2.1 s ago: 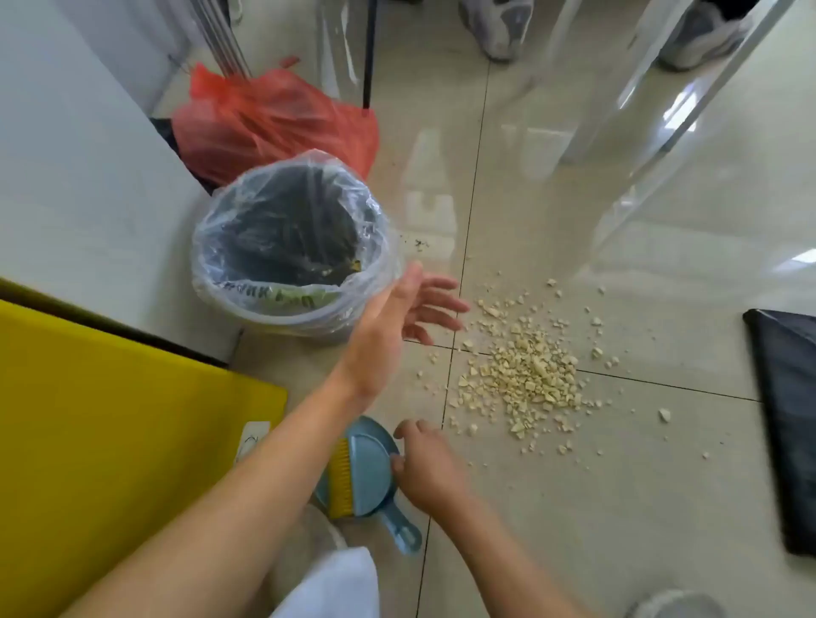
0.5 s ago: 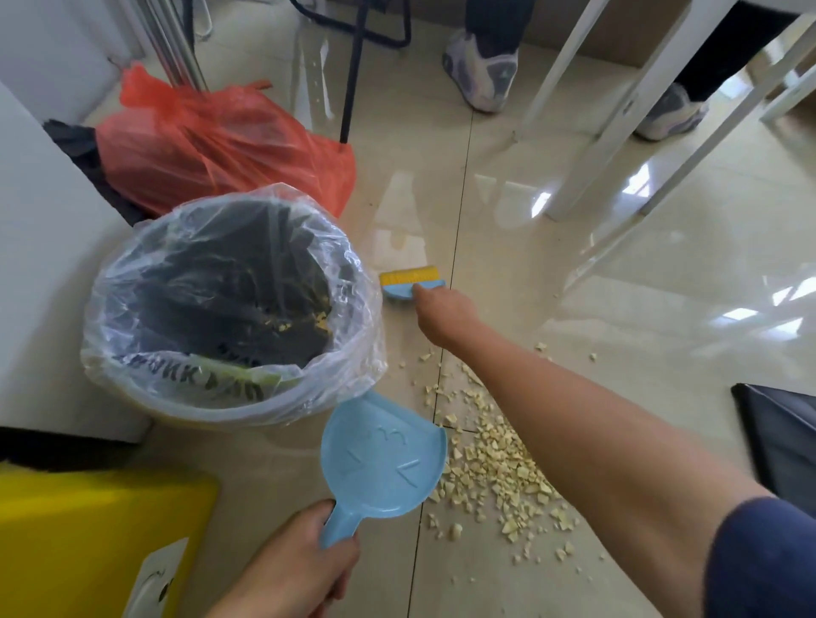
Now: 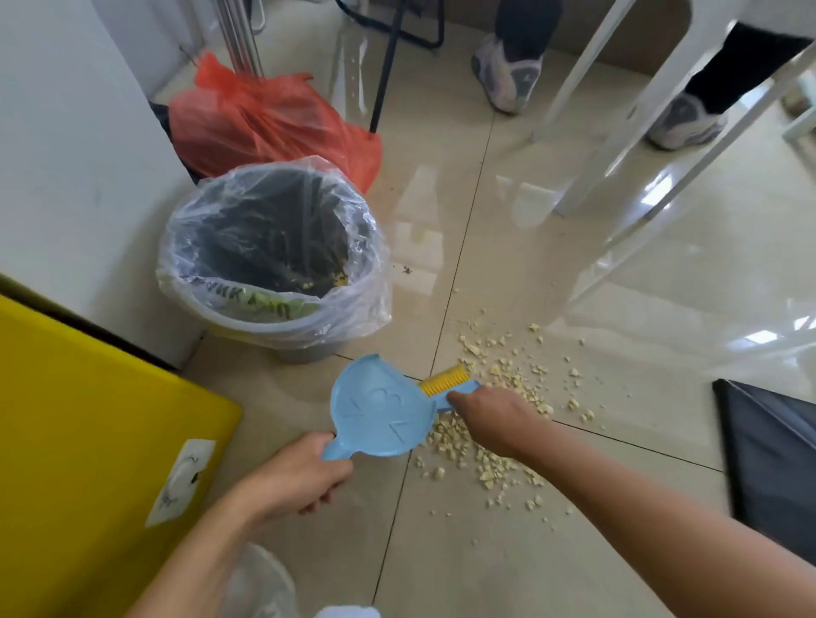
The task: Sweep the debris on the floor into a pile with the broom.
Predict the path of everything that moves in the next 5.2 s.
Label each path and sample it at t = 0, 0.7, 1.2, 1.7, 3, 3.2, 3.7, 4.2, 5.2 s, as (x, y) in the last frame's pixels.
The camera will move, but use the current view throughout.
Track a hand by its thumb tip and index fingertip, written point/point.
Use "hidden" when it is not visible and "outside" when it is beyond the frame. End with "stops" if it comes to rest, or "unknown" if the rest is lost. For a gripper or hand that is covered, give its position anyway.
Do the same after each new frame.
small blue dustpan: (380, 409) (370, 423) (374, 421) (400, 399) (433, 439) (440, 447) (446, 464) (437, 459) (337, 423)
blue hand broom with yellow bristles: (450, 387) (464, 321) (516, 310) (523, 329) (689, 415) (642, 411) (666, 456) (599, 456) (387, 375)
left hand: (343, 469)/(341, 473) (332, 502)/(336, 496) (333, 506)/(329, 486) (357, 480)/(363, 476) (384, 515)/(382, 512) (386, 521)/(388, 517) (397, 542)/(403, 538) (380, 540)/(388, 536) (284, 494)/(295, 474)
right hand: (473, 408)/(460, 402) (489, 340)/(479, 332) (542, 320)/(534, 315) (539, 350)/(536, 357) (714, 449)/(703, 453) (656, 445)/(652, 446) (682, 483)/(675, 504) (609, 486)/(598, 499) (405, 384)/(398, 411)

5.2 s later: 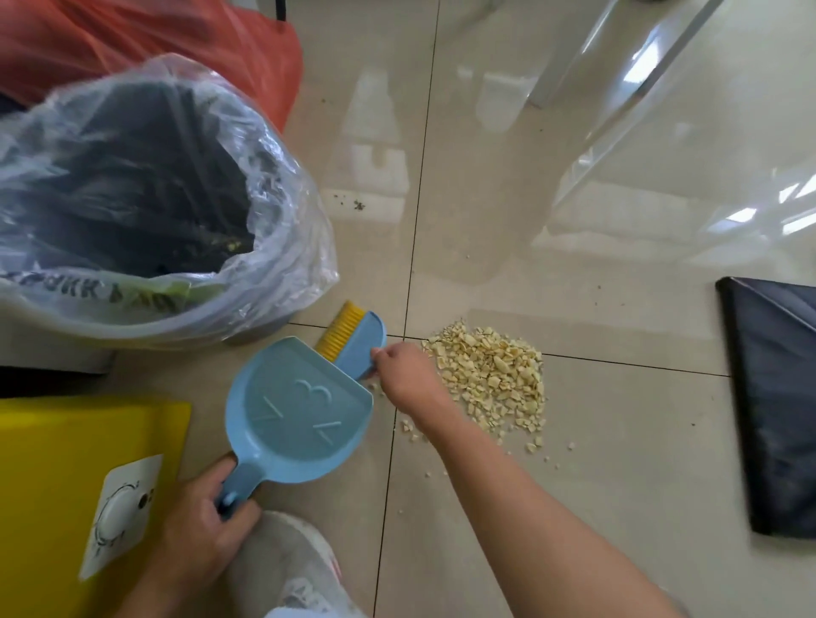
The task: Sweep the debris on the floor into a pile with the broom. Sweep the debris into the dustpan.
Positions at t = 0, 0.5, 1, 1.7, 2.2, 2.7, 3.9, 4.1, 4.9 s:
small blue dustpan: (297, 414) (293, 411) (310, 407) (342, 429) (316, 388) (325, 418) (380, 417) (395, 413) (420, 418)
blue hand broom with yellow bristles: (353, 342) (444, 404) (419, 370) (485, 426) (425, 389) (477, 460) (620, 366) (590, 351) (458, 375)
pile of pale yellow crumbs: (488, 375) (488, 375) (488, 375) (488, 375) (488, 375) (488, 375) (488, 375) (488, 375) (447, 384)
left hand: (249, 506)/(258, 482) (249, 507)/(253, 489) (265, 500)/(260, 494) (293, 523)/(290, 514) (285, 481)/(292, 461) (302, 511)/(312, 499) (350, 454)/(326, 462) (364, 438)/(348, 449) (394, 440)/(363, 449)
right hand: (377, 348)/(374, 379) (475, 401)/(481, 437) (448, 361)/(458, 384) (511, 405)/(530, 422) (452, 375)/(464, 389) (493, 426)/(510, 429) (660, 367)/(676, 377) (625, 349)/(633, 363) (486, 401)/(480, 396)

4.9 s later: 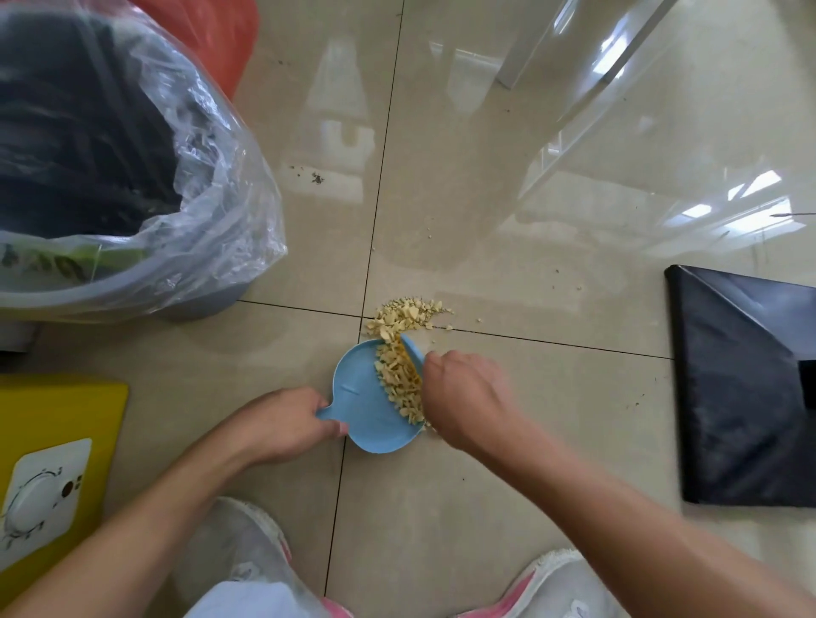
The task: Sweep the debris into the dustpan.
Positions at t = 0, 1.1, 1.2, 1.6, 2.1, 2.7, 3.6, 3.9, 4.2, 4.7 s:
small blue dustpan: (374, 399) (357, 418) (357, 416) (358, 413) (361, 414) (373, 434) (343, 433) (357, 424) (354, 422) (341, 428)
blue hand broom with yellow bristles: (413, 356) (403, 308) (393, 327) (381, 386) (514, 355) (423, 402) (471, 360) (411, 362) (369, 395) (364, 282)
pile of pale yellow crumbs: (400, 363) (352, 418) (351, 418) (353, 420) (353, 422) (366, 439) (330, 439) (346, 429) (343, 432) (327, 436)
left hand: (346, 421)/(313, 431) (327, 447)/(301, 473) (327, 446)/(297, 472) (339, 444)/(310, 471) (335, 446)/(300, 468) (340, 461)/(307, 479) (314, 471)/(284, 493) (335, 457)/(300, 485) (336, 458)/(302, 490) (315, 471)/(287, 502)
right hand: (441, 381)/(435, 376) (424, 324)/(418, 320) (413, 345)/(408, 341) (415, 413)/(405, 408) (546, 366)/(550, 386) (436, 424)/(437, 434) (493, 374)/(494, 392) (429, 391)/(427, 394) (397, 422)/(415, 435) (400, 300)/(390, 294)

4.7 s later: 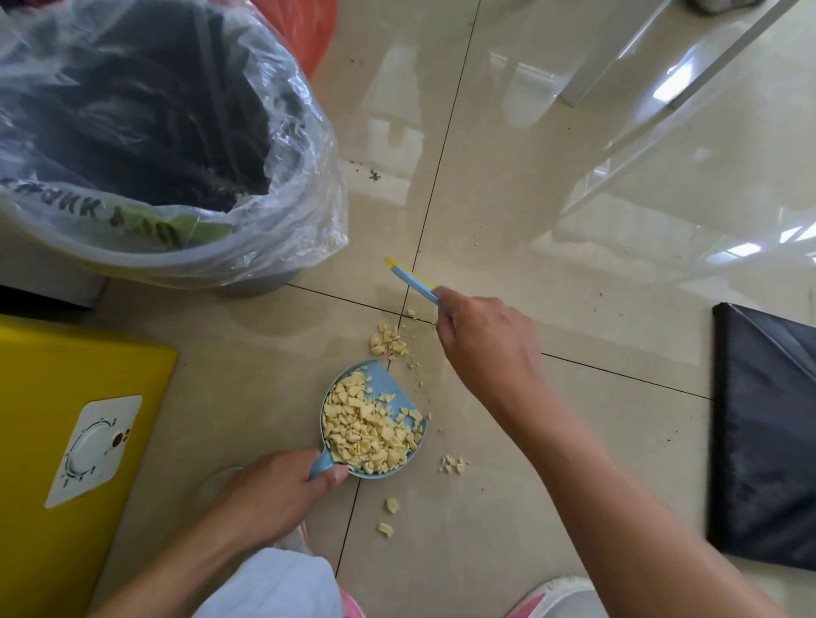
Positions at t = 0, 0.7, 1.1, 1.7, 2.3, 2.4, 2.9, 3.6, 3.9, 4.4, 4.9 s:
small blue dustpan: (371, 420) (341, 427) (328, 416) (314, 417) (328, 421) (331, 424) (343, 435) (348, 439) (354, 436) (358, 450) (366, 440)
blue hand broom with yellow bristles: (414, 282) (443, 386) (524, 317) (442, 394) (428, 463) (412, 535) (453, 400) (425, 403) (468, 355) (441, 342) (455, 305)
pile of pale yellow crumbs: (367, 426) (338, 433) (325, 421) (310, 422) (325, 429) (328, 431) (339, 440) (344, 445) (351, 441) (355, 454) (363, 445)
left hand: (344, 459)/(312, 485) (298, 486)/(282, 498) (281, 481)/(273, 481) (261, 484)/(255, 489) (274, 491)/(276, 490) (279, 493)/(272, 496) (289, 501)/(285, 494) (289, 496)/(288, 497) (301, 498)/(303, 493) (297, 507)/(294, 502) (311, 499)/(282, 497)
right hand: (448, 303)/(437, 296) (494, 419)/(482, 410) (545, 341)/(543, 350) (476, 415)/(476, 424) (447, 443)/(438, 438) (432, 511)/(424, 500) (477, 377)/(476, 376) (444, 385)/(449, 383) (494, 345)/(497, 351) (470, 354)/(477, 371) (482, 316)/(486, 333)

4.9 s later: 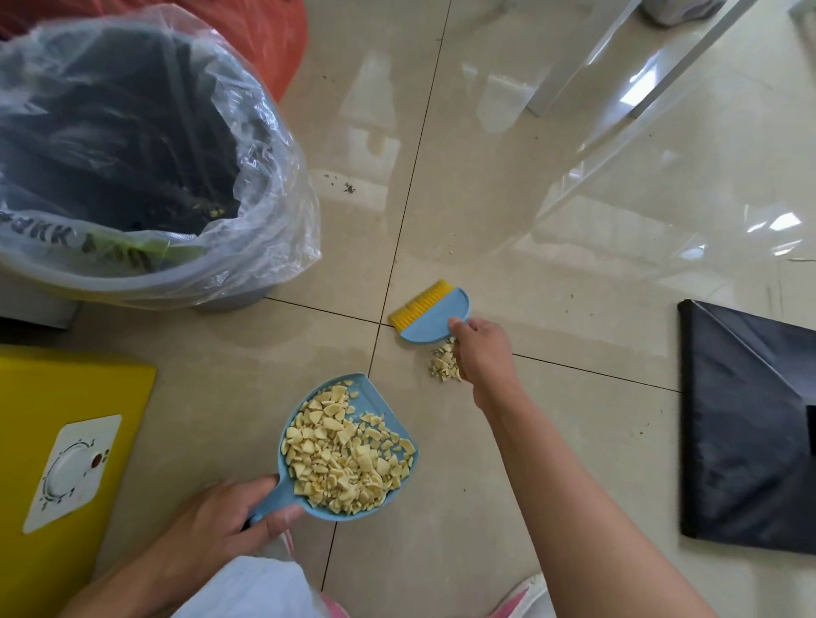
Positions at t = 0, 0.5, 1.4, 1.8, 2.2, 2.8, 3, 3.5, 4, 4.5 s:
small blue dustpan: (347, 447) (351, 441) (339, 427) (330, 423) (350, 417) (378, 405) (380, 408) (378, 409) (369, 420) (368, 423)
blue hand broom with yellow bristles: (430, 312) (469, 313) (427, 310) (390, 271) (461, 361) (475, 354) (460, 363) (404, 408) (398, 388) (411, 387)
pile of pale yellow crumbs: (344, 452) (348, 446) (337, 432) (327, 428) (346, 420) (374, 409) (377, 412) (372, 413) (364, 423) (359, 426)
left hand: (293, 509)/(266, 509) (298, 505)/(281, 494) (291, 493)/(280, 482) (284, 483)/(278, 488) (301, 472)/(274, 482) (343, 434)/(304, 440) (348, 435)/(309, 443) (350, 437)/(310, 450) (340, 449)/(303, 463) (334, 453)/(301, 468)
right hand: (457, 322)/(460, 338) (494, 334)/(489, 355) (458, 337)/(451, 328) (415, 295)/(398, 288) (497, 385)/(468, 365) (495, 370)/(486, 355) (478, 380)/(470, 386) (425, 424)/(430, 449) (415, 406)/(415, 419) (430, 401)/(431, 416)

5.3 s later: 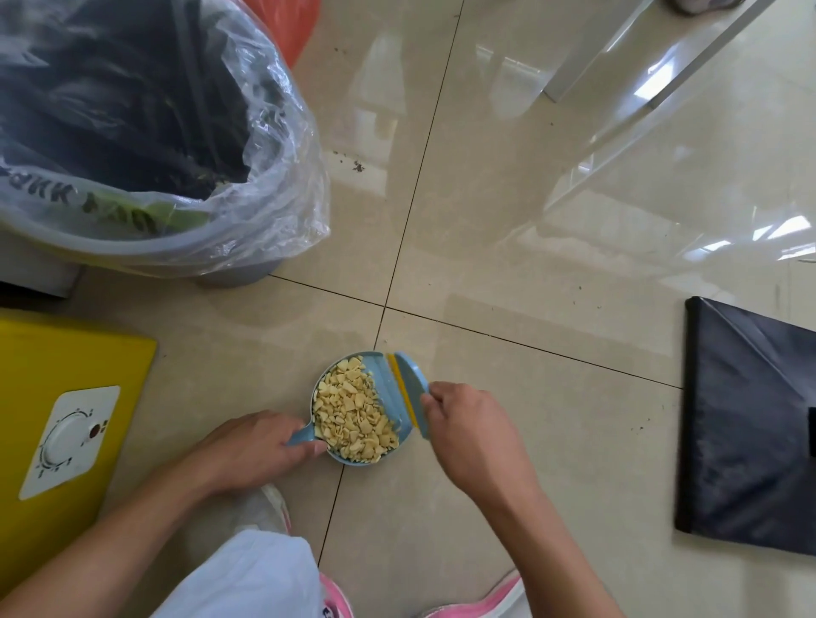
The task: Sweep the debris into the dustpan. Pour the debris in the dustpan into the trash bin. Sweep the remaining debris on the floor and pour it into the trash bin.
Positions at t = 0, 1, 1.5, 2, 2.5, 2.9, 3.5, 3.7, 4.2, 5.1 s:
small blue dustpan: (361, 409) (362, 403) (271, 321) outside (106, 158) (13, 77) (308, 351) (302, 391) (300, 423) (310, 438)
blue hand broom with yellow bristles: (409, 394) (437, 390) (462, 306) outside (204, 47) outside (461, 258) (446, 275) (420, 392) (428, 358)
pile of pale yellow crumbs: (353, 413) (358, 408) (264, 334) outside (135, 125) (185, 163) stops
left hand: (324, 437)/(285, 453) (323, 447)/(296, 463) (208, 429)/(170, 467) (23, 146)/outside (51, 144)/(34, 196) (12, 120)/(14, 192) (261, 428)/(226, 453) (254, 460)/(231, 460) (257, 481)/(218, 500) (264, 494)/(233, 497)
right hand: (430, 392)/(441, 422) (465, 387)/(466, 432) (579, 305)/(533, 358) outside/(189, 0) (246, 33)/(228, 68) outside/(217, 16) (511, 289)/(496, 265) (476, 308)/(461, 276) (456, 435)/(427, 399) (442, 337)/(446, 345)

